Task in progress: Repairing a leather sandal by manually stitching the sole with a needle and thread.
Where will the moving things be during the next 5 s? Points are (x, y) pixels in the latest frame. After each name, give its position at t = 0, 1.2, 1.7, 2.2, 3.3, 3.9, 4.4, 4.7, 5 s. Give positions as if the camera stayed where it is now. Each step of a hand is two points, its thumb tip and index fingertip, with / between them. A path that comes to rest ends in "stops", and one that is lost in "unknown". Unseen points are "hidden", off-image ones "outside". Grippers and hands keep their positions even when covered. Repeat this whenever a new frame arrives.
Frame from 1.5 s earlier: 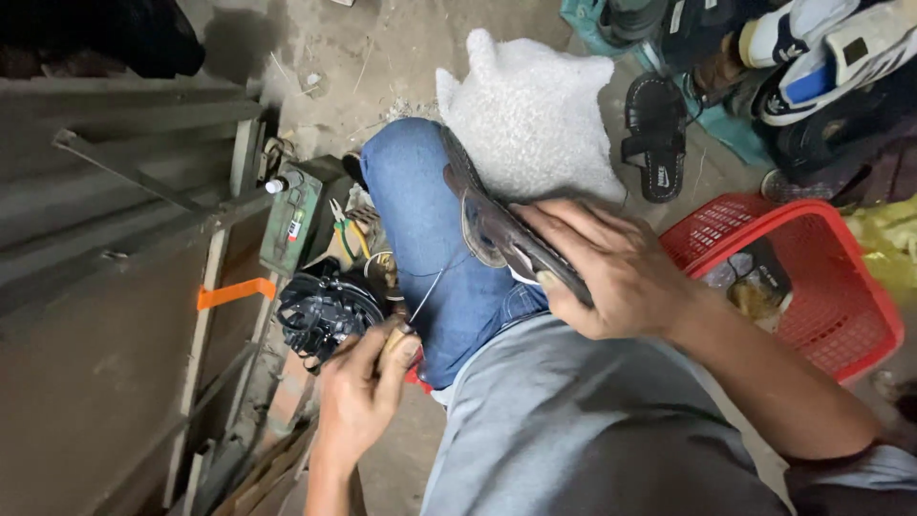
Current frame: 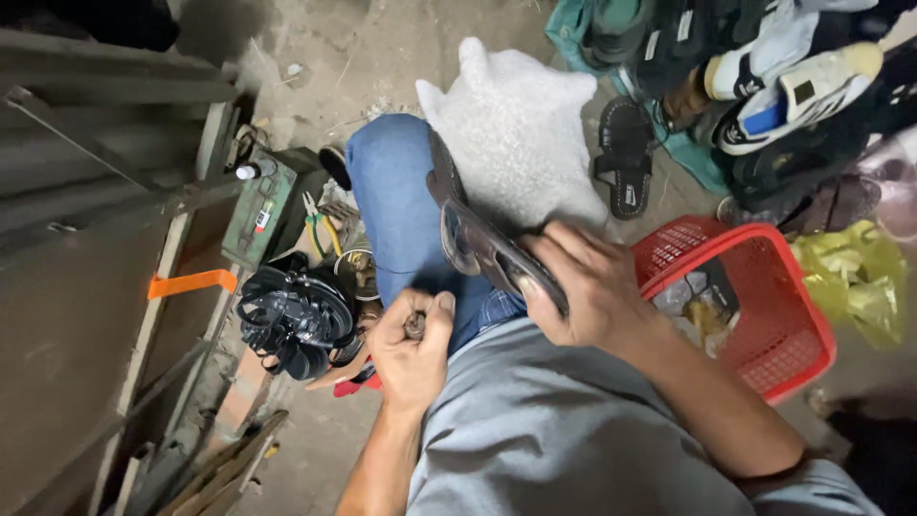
brown leather sandal: (487, 236) (470, 237) (507, 184) (495, 196) (490, 223) (495, 218) stops
stitching awl: (415, 324) (423, 281) (459, 285) (412, 270) (441, 271) (456, 249) (458, 248) (436, 291) (412, 290)
left hand: (446, 298)/(445, 322) (458, 273)/(463, 268) (469, 260)/(469, 277) (426, 234)/(410, 241) (469, 260)/(467, 275) (476, 243)/(475, 238) (484, 235)/(484, 237) (474, 283)/(477, 291) (447, 274)/(439, 270)
right hand: (523, 280)/(518, 248) (491, 317)/(493, 225) (571, 252)/(592, 284) (567, 269)/(581, 300) (516, 254)/(528, 246) (519, 258)/(527, 248) (534, 264)/(530, 246) (531, 265)/(529, 246) (527, 265)/(537, 229)

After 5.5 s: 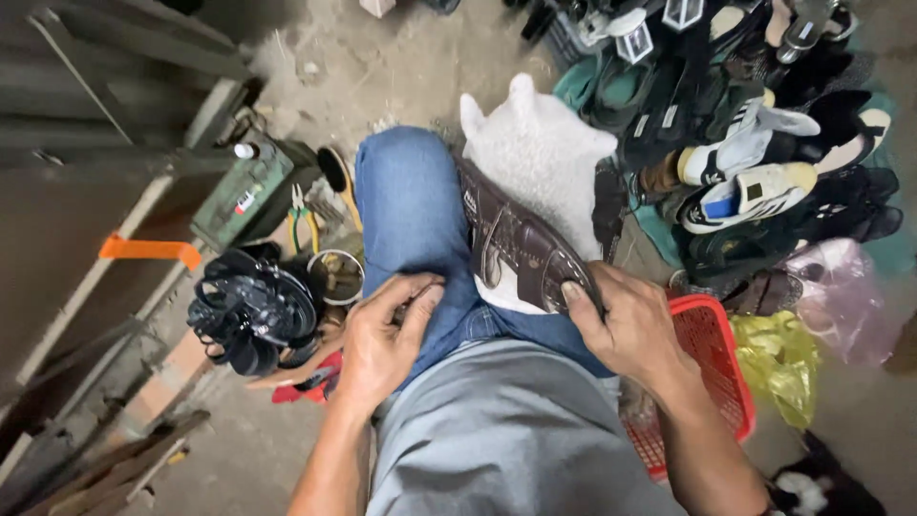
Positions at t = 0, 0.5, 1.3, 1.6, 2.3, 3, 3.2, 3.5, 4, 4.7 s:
brown leather sandal: (519, 241) (516, 241) (513, 240) (511, 238) (510, 237) (509, 234) (507, 234) (506, 235) (505, 233) (492, 247)
stitching awl: (403, 310) (466, 308) (455, 288) (446, 286) (426, 255) (451, 288) (454, 274) (454, 270) (456, 267) (449, 284)
black thread: hidden (419, 261) (385, 270) (382, 270) hidden hidden (374, 261) hidden hidden hidden
left hand: (437, 292)/(444, 287) (491, 280)/(495, 269) (466, 260)/(467, 263) (455, 258)/(468, 248) (449, 237)/(446, 211) (481, 279)/(469, 294) (462, 247)/(450, 272) (456, 246)/(455, 243) (471, 254)/(467, 247) (464, 264)/(441, 272)
right hand: (569, 289)/(585, 303) (556, 288)/(576, 323) (551, 288)/(571, 325) (550, 287)/(571, 324) (538, 285)/(563, 319) (543, 283)/(564, 316) (535, 287)/(559, 318) (532, 288)/(554, 318) (535, 286)/(554, 318) (498, 310)/(529, 310)

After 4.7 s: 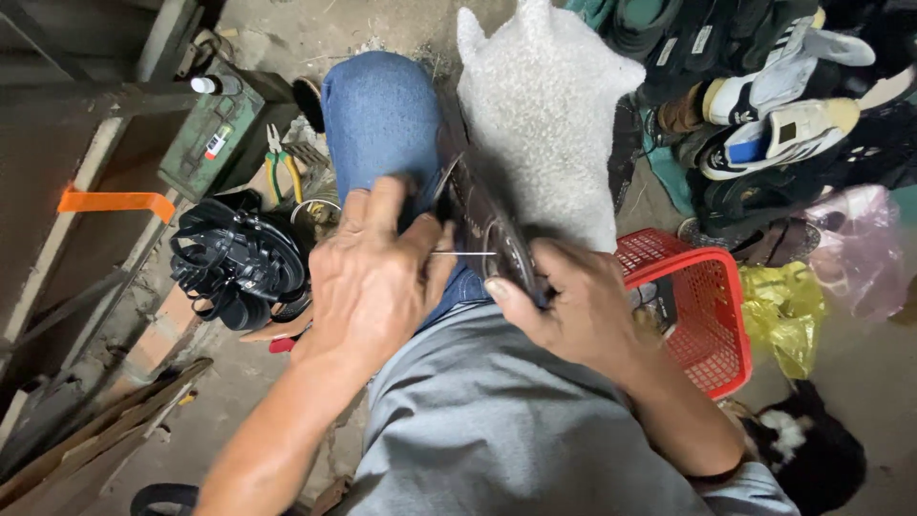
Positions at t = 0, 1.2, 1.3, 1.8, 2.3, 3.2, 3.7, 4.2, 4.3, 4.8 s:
brown leather sandal: (487, 208) (505, 198) (511, 196) (480, 206) (480, 206) (500, 207) (546, 197) (550, 187) stops
stitching awl: (436, 254) (418, 223) (416, 228) (247, 328) (367, 258) (471, 267) (456, 278) (485, 278) (486, 279) (481, 285)
black thread: hidden hidden hidden hidden (550, 191) (382, 230) (371, 231) stops
left hand: (453, 232)/(426, 240) (444, 210)/(452, 206) (448, 220)/(450, 218) (298, 308)/(302, 294) (406, 237)/(389, 193) (478, 254)/(497, 217) (458, 257)/(479, 208) (486, 266)/(517, 238) (489, 269)/(516, 247) (498, 272)/(522, 249)
right hand: (492, 283)/(527, 283) (537, 256)/(562, 275) (548, 256)/(569, 271) (572, 269)/(583, 270) (603, 193)/(619, 165) (676, 195)/(666, 220) (630, 243)/(618, 256) (635, 225)/(643, 261) (633, 221)/(639, 253) (626, 236)/(633, 265)

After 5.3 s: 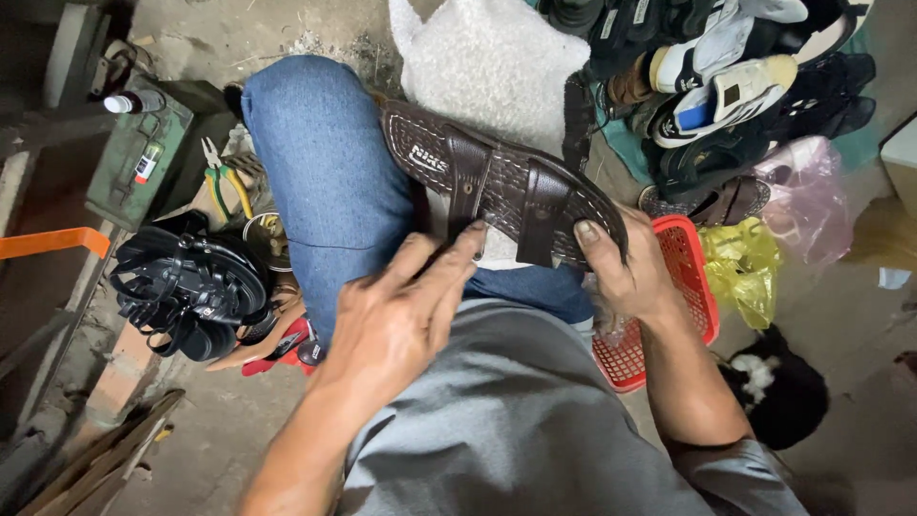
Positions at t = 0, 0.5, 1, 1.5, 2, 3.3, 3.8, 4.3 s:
brown leather sandal: (502, 183) (501, 184) (501, 185) (498, 185) (482, 192) (453, 178) (461, 176) (463, 173)
stitching awl: (441, 255) (447, 251) (450, 252) (448, 252) (425, 243) hidden hidden hidden
left hand: (465, 277)/(479, 227) (449, 286)/(470, 215) (448, 285)/(474, 216) (444, 282)/(472, 214) (438, 265)/(458, 219) (426, 217)/(452, 188) (425, 218)/(458, 191) (423, 221)/(458, 179)
right hand: (584, 227)/(595, 248) (582, 232)/(594, 252) (581, 232)/(592, 254) (579, 234)/(593, 255) (536, 266)/(538, 264) (497, 248)/(487, 178) stops

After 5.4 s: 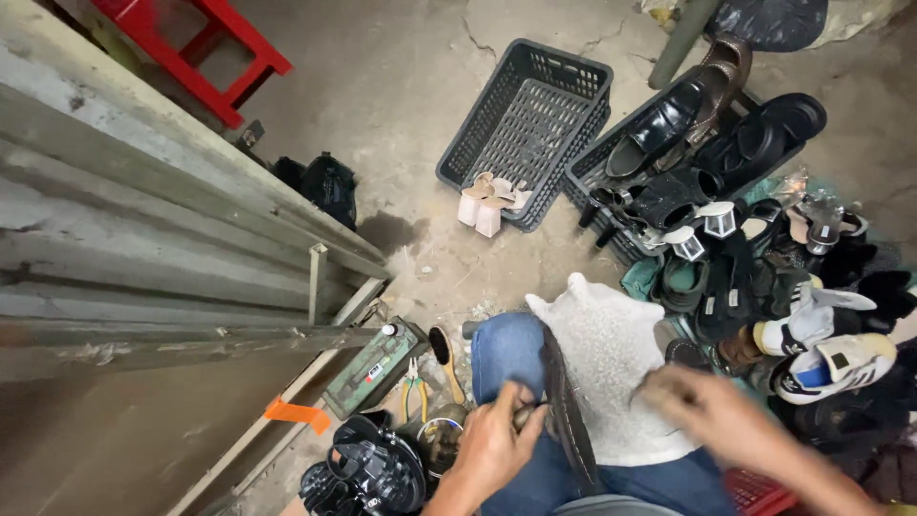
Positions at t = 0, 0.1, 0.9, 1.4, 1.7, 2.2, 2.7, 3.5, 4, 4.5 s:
brown leather sandal: (566, 409) (566, 409) (566, 409) (566, 409) (566, 409) (566, 409) (585, 397) (596, 403) (609, 398) (624, 395)
stitching awl: (523, 417) (534, 413) hidden hidden (558, 385) (539, 395) (545, 401) (563, 407) (529, 402) (543, 411)
black thread: hidden (633, 382) hidden hidden hidden hidden (574, 418) hidden hidden hidden
left hand: (546, 412)/(530, 406) (553, 406)/(542, 415) (579, 396)/(570, 397) (579, 381)/(567, 386) (575, 384)/(555, 393) (564, 389)/(521, 415) (564, 398)/(551, 423) (571, 408)/(576, 422) (582, 408)/(529, 410) (577, 415)/(544, 421)
right hand: (647, 401)/(638, 397) (702, 361)/(713, 344) (627, 391)/(617, 379) (629, 390)/(603, 353) (622, 384)/(604, 344) (620, 389)/(612, 368) (587, 452)/(594, 359) (634, 437)/(613, 372) (650, 423)/(632, 364) (651, 434)/(683, 422)

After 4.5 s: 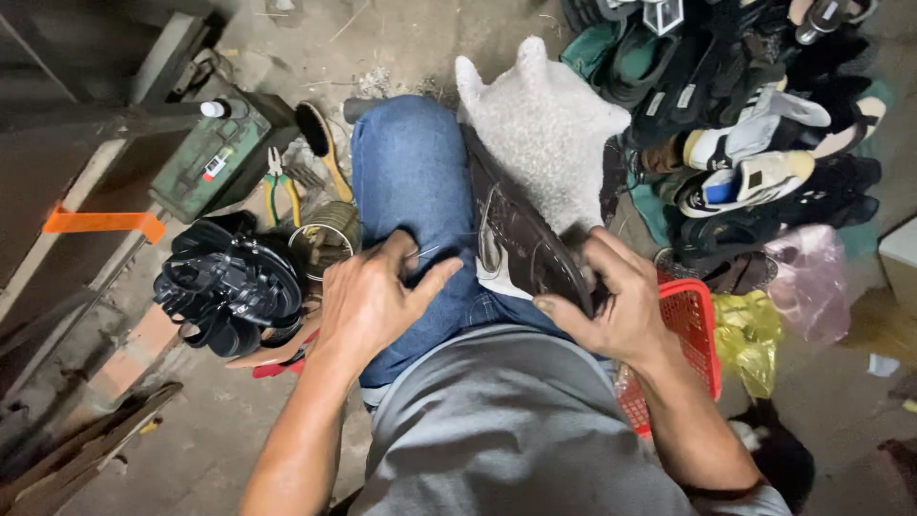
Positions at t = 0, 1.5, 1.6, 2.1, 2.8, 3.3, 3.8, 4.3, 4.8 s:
brown leather sandal: (521, 229) (524, 235) (523, 235) (510, 243) (516, 232) (529, 224) (535, 222) stops
stitching awl: (410, 261) (507, 355) (481, 339) (464, 309) (463, 282) (469, 266) (482, 252) (483, 267) (487, 271)
black thread: hidden (436, 258) (431, 258) (409, 258) (386, 251) stops
left hand: (452, 268)/(411, 271) (533, 336)/(525, 349) (516, 314)/(498, 345) (489, 281)/(475, 312) (488, 256)/(475, 285) (501, 236)/(492, 230) (510, 235)/(505, 227) (519, 258)/(519, 254) (515, 251)/(505, 260)
right hand: (536, 301)/(577, 284) (576, 272)/(576, 281) (575, 275)/(575, 280) (589, 313)/(607, 331) (556, 289)/(567, 300) (579, 289)/(583, 314) (593, 282)/(592, 309) (607, 266)/(611, 291) (598, 276)/(590, 286)

